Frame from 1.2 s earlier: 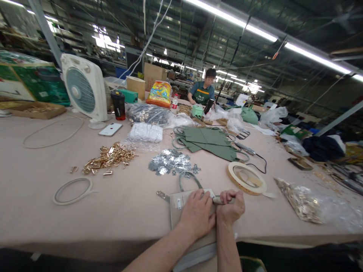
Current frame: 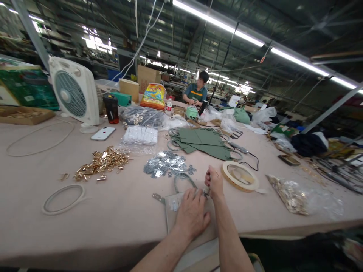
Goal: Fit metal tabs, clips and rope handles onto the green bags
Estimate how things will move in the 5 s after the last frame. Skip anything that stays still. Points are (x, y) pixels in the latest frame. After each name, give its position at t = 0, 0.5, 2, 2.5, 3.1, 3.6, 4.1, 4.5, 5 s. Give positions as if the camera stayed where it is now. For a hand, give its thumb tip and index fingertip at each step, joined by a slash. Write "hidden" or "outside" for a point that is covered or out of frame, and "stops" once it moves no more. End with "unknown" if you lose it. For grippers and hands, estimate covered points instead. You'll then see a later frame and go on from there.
grey cylindrical pressing tool: (210, 186) (211, 188) (218, 198) (209, 198) (201, 201) (198, 197) (206, 189) (196, 188) (201, 192)
left hand: (211, 213)/(206, 199) (211, 213)/(206, 197) (192, 205)/(195, 201) (190, 203)/(193, 199) (190, 203)/(191, 201) (190, 203)/(191, 201) (191, 207)/(192, 193) (191, 203)/(191, 196) (194, 210)/(191, 194)
right hand: (212, 165)/(210, 174) (211, 171)/(210, 181) (230, 185)/(225, 191) (223, 187)/(214, 195) (212, 193)/(205, 200) (203, 183)/(198, 192) (213, 174)/(207, 181) (195, 169)/(194, 179) (205, 177)/(202, 187)

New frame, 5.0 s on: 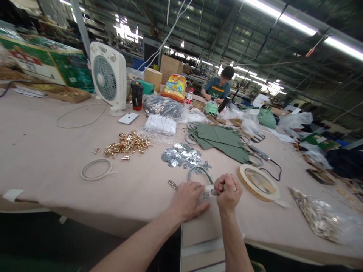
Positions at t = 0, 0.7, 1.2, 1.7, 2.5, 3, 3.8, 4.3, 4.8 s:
grey cylindrical pressing tool: (221, 189) (217, 191) (212, 197) (208, 192) (213, 190) (216, 188) (222, 196) (206, 206) (198, 204)
left hand: (209, 205)/(207, 189) (209, 207)/(206, 190) (208, 208)/(205, 190) (204, 204)/(206, 191) (208, 206)/(203, 192) (209, 207)/(204, 192) (187, 197)/(192, 185) stops
right hand: (227, 174)/(222, 184) (223, 178)/(219, 189) (222, 188)/(216, 197) (206, 180)/(204, 187) unknown

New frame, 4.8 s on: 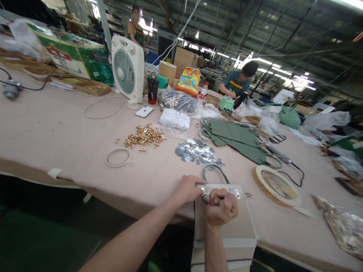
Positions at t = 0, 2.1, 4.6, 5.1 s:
grey cylindrical pressing tool: (214, 199) (205, 193) hidden hidden
strip of off-white tape: (54, 172) hidden (22, 190) (73, 192)
left hand: (202, 192)/(208, 183) (206, 203)/(212, 192) (36, 175)/(44, 176) unknown
right hand: (229, 194)/(219, 199) (217, 180)/(211, 193) unknown

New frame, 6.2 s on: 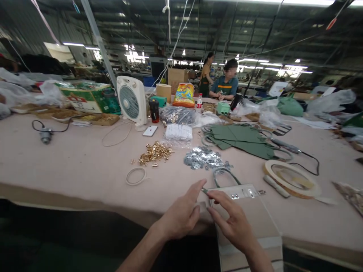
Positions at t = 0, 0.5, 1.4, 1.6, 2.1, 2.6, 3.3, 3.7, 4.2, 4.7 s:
strip of off-white tape: (201, 207) (208, 209) (201, 214) (202, 209) (202, 208) (203, 206) (198, 214) (192, 225) (198, 219) (201, 210)
left hand: (198, 209)/(205, 182) (206, 209)/(216, 201) (210, 204)/(207, 208) (209, 203)/(207, 209) (208, 200)/(205, 206) (207, 201)/(206, 205) (199, 214)/(202, 189) (197, 215)/(204, 193) (205, 210)/(207, 214) (204, 202)/(202, 210)
right hand: (212, 209)/(207, 196) (213, 211)/(208, 210) (249, 230)/(242, 230) (263, 194)/(259, 195) (254, 188)/(255, 193) (249, 192)/(245, 180) (236, 193)/(234, 187) (202, 211)/(197, 207) (208, 210)/(204, 212) (211, 215)/(207, 217)

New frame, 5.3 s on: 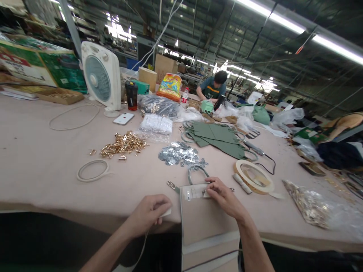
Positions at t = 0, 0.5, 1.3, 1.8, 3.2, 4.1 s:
left hand: (172, 205)/(170, 211) (172, 204)/(170, 211) (171, 210)/(175, 194) (163, 217)/(174, 192) (171, 210)/(169, 216) (170, 211)/(170, 217)
right hand: (209, 189)/(208, 194) (206, 188)/(205, 193) (203, 187)/(201, 185) (198, 194)/(197, 187) (202, 199)/(198, 198) (188, 194)/(187, 195)

